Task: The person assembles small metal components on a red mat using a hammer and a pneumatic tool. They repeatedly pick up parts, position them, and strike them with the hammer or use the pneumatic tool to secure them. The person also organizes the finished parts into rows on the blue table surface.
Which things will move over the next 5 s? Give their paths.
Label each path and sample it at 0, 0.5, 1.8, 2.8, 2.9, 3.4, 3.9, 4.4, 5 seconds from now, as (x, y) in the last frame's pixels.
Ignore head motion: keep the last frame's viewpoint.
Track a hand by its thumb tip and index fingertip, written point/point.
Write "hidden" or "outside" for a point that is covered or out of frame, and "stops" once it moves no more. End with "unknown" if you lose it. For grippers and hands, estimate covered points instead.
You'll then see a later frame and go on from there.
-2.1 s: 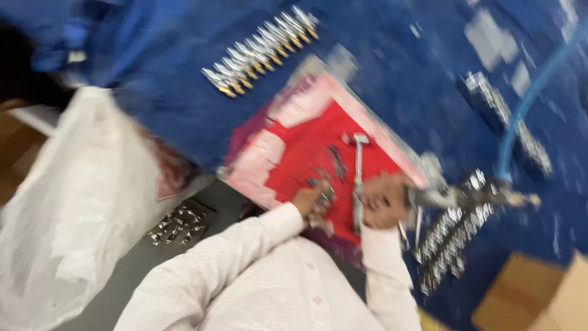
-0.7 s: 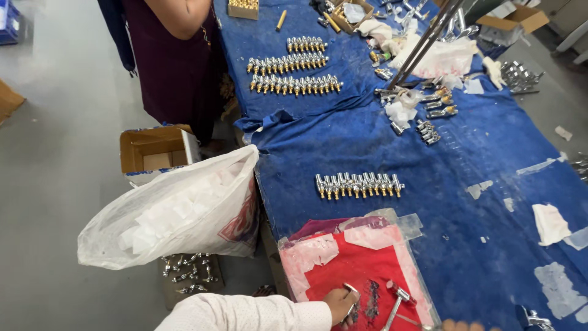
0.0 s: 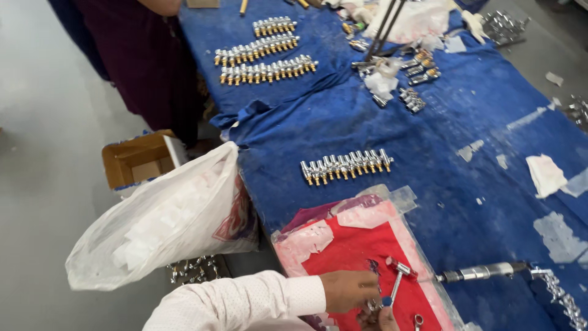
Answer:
chrome valve with handle: (372, 311) outside outside stops
chrome valve body with brass stem: (306, 174) (306, 174) (310, 202) (304, 255) (321, 275) (340, 314) outside outside (346, 300)
left hand: (368, 305)/(374, 296) outside (325, 228)/(329, 218) (305, 245)/(306, 244) (325, 282)/(321, 275) (342, 327)/(339, 309) outside/(353, 327) outside/(355, 329) (353, 284)/(349, 300)
right hand: (381, 304)/(372, 291) outside outside outside outside outside/(374, 320) outside/(370, 317) outside/(387, 315) outside

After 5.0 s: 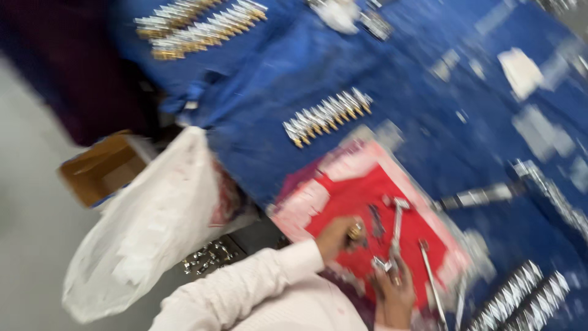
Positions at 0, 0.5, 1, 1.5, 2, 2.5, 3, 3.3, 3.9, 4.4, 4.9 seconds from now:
metal hammer with red tips: (396, 239) (396, 239) (396, 239) (442, 264) (431, 301) outside (419, 285) (407, 253) (416, 244) stops
chrome valve body with brass stem: (355, 232) (370, 242) (360, 245) (368, 238) (371, 239) (369, 236) (369, 237) (372, 238) (374, 251) (345, 236) (329, 230)
chrome valve handle: (384, 266) (391, 247) (368, 250) (377, 245) (380, 244) (378, 243) (379, 243) (379, 242) (384, 259) (351, 242) (332, 238)
left hand: (357, 217)/(357, 232) (367, 225)/(380, 244) (370, 262)/(367, 241) (365, 255)/(374, 218) (363, 254)/(374, 217) (367, 253)/(374, 215) (367, 254)/(374, 216) (374, 255)/(382, 218) (371, 254)/(379, 247) (353, 241)/(360, 241) (338, 223)/(341, 232)
right hand: (380, 272)/(392, 256) (376, 254)/(403, 234) (377, 268)/(398, 247) (423, 286)/(443, 269) (412, 302)/(426, 286) (451, 318)/(459, 307) (410, 293)/(433, 280) (406, 275)/(412, 262) (389, 261)/(386, 252) (440, 228)/(445, 222) (401, 218)/(403, 210)

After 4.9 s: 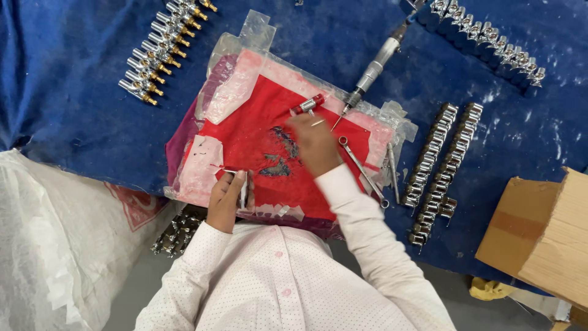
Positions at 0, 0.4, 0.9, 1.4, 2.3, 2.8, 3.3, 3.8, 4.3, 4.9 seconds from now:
pneumatic screwdriver with blue hose: (376, 67) (376, 67) (376, 67) (376, 67) (376, 67) (376, 67) (376, 67) (377, 54) (404, 169) (435, 176)
chrome valve body with brass stem: (237, 186) (246, 191) (247, 191) (246, 190) (251, 187) (234, 178) (233, 170) hidden hidden hidden
left hand: (241, 173)/(252, 178) (251, 181)/(260, 184) (253, 181)/(262, 185) (252, 179)/(261, 184) (254, 178)/(263, 185) (245, 176)/(250, 176) (255, 173)/(248, 181) (260, 146)/(255, 159) (312, 136)/(302, 150) (347, 141)/(349, 159)
right hand: (308, 124)/(306, 114) (290, 135)/(285, 122) (284, 125)/(283, 119) (287, 125)/(286, 120) (289, 127)/(283, 123) (269, 180)/(272, 173) (306, 164)/(309, 150) (355, 68)/(372, 64) (386, 157)/(381, 160) (416, 159)/(408, 164)

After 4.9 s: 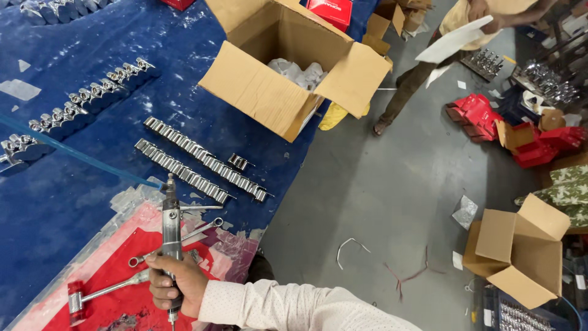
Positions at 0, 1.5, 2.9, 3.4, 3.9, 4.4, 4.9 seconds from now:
pneumatic screwdriver with blue hose: (172, 244) (140, 250) (188, 258) (180, 321) (168, 289) (153, 314) (87, 225)
chrome valve body with brass stem: hidden hidden outside outside (206, 326) outside outside
chrome valve handle: hidden hidden outside outside (197, 330) outside outside
left hand: (146, 286)/(162, 291) (99, 320)/(112, 309) outside outside/(194, 326) (186, 324)/(209, 314) outside/(204, 324) outside
right hand: (150, 258)/(155, 263) (116, 290)/(129, 295) (179, 256)/(175, 270) outside (146, 317)/(166, 313) outside (135, 262)/(123, 252)

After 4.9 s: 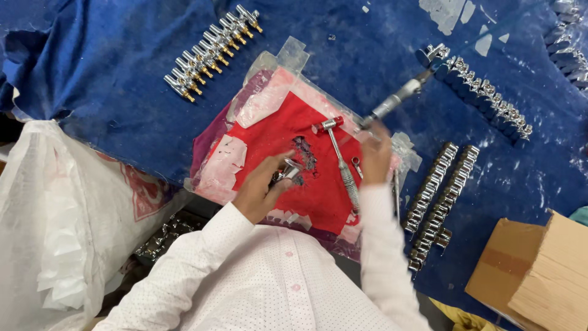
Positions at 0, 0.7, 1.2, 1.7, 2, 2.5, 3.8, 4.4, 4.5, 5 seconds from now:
chrome valve body with brass stem: (281, 175) (302, 175) (344, 183) (497, 139) (525, 136) (528, 131) stops
chrome valve handle: (291, 169) (306, 188) (358, 199) (497, 158) (522, 147) (522, 138) stops
chrome valve body with brass stem: (179, 88) (179, 88) (179, 88) hidden hidden hidden (274, 163) (286, 188) (288, 189) (283, 179)
chrome valve handle: (471, 151) (471, 151) (471, 151) (471, 151) (471, 151) (482, 139) (309, 172) (301, 190) (304, 185) (300, 195)
left hand: (287, 184)/(289, 166) (292, 173)/(302, 174) (325, 193)/(332, 169) (307, 197)/(310, 184) (273, 196)/(275, 185) (292, 195)/(294, 183) (278, 171)/(271, 161) (288, 187)/(291, 187) (288, 182)/(291, 188) (265, 156)/(290, 176)
right hand: (363, 134)/(369, 123) (302, 206)/(322, 174) (351, 202)/(360, 191) (483, 151)/(491, 151) (509, 143)/(522, 144) (473, 133)/(478, 134) (310, 175)/(315, 158) (300, 196)/(308, 178) (303, 198)/(313, 173) (292, 209)/(309, 176)

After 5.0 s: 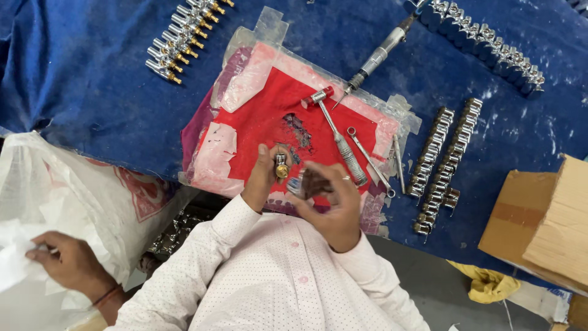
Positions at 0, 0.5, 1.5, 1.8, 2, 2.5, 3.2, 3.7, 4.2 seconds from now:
pneumatic screwdriver with blue hose: (379, 56) (379, 56) (379, 56) (379, 56) (379, 56) (379, 56) (422, 151) (371, 141) (362, 145)
metal hammer with red tips: (335, 131) (335, 131) (314, 170) (332, 151) stops
chrome valve body with brass stem: (281, 166) (295, 165) (288, 147) (302, 154) (305, 166) (297, 188) (291, 172) stops
chrome valve handle: (300, 185) (304, 172) (297, 148) (309, 151) (326, 170) (305, 186) (297, 167) stops
left hand: (260, 144)/(288, 163) (284, 156)/(309, 159) (292, 166)/(281, 129) (310, 172)/(298, 132) (308, 186)/(306, 155) (293, 195)/(304, 176) (293, 157)/(302, 173) stops
right hand: (292, 199)/(307, 162) (291, 188)/(302, 152) (312, 184)/(315, 159) (327, 175)/(335, 154) (320, 178)/(325, 161) (357, 109)/(345, 113) (388, 152)/(387, 158) (331, 131)/(337, 149) (322, 133)/(328, 148)

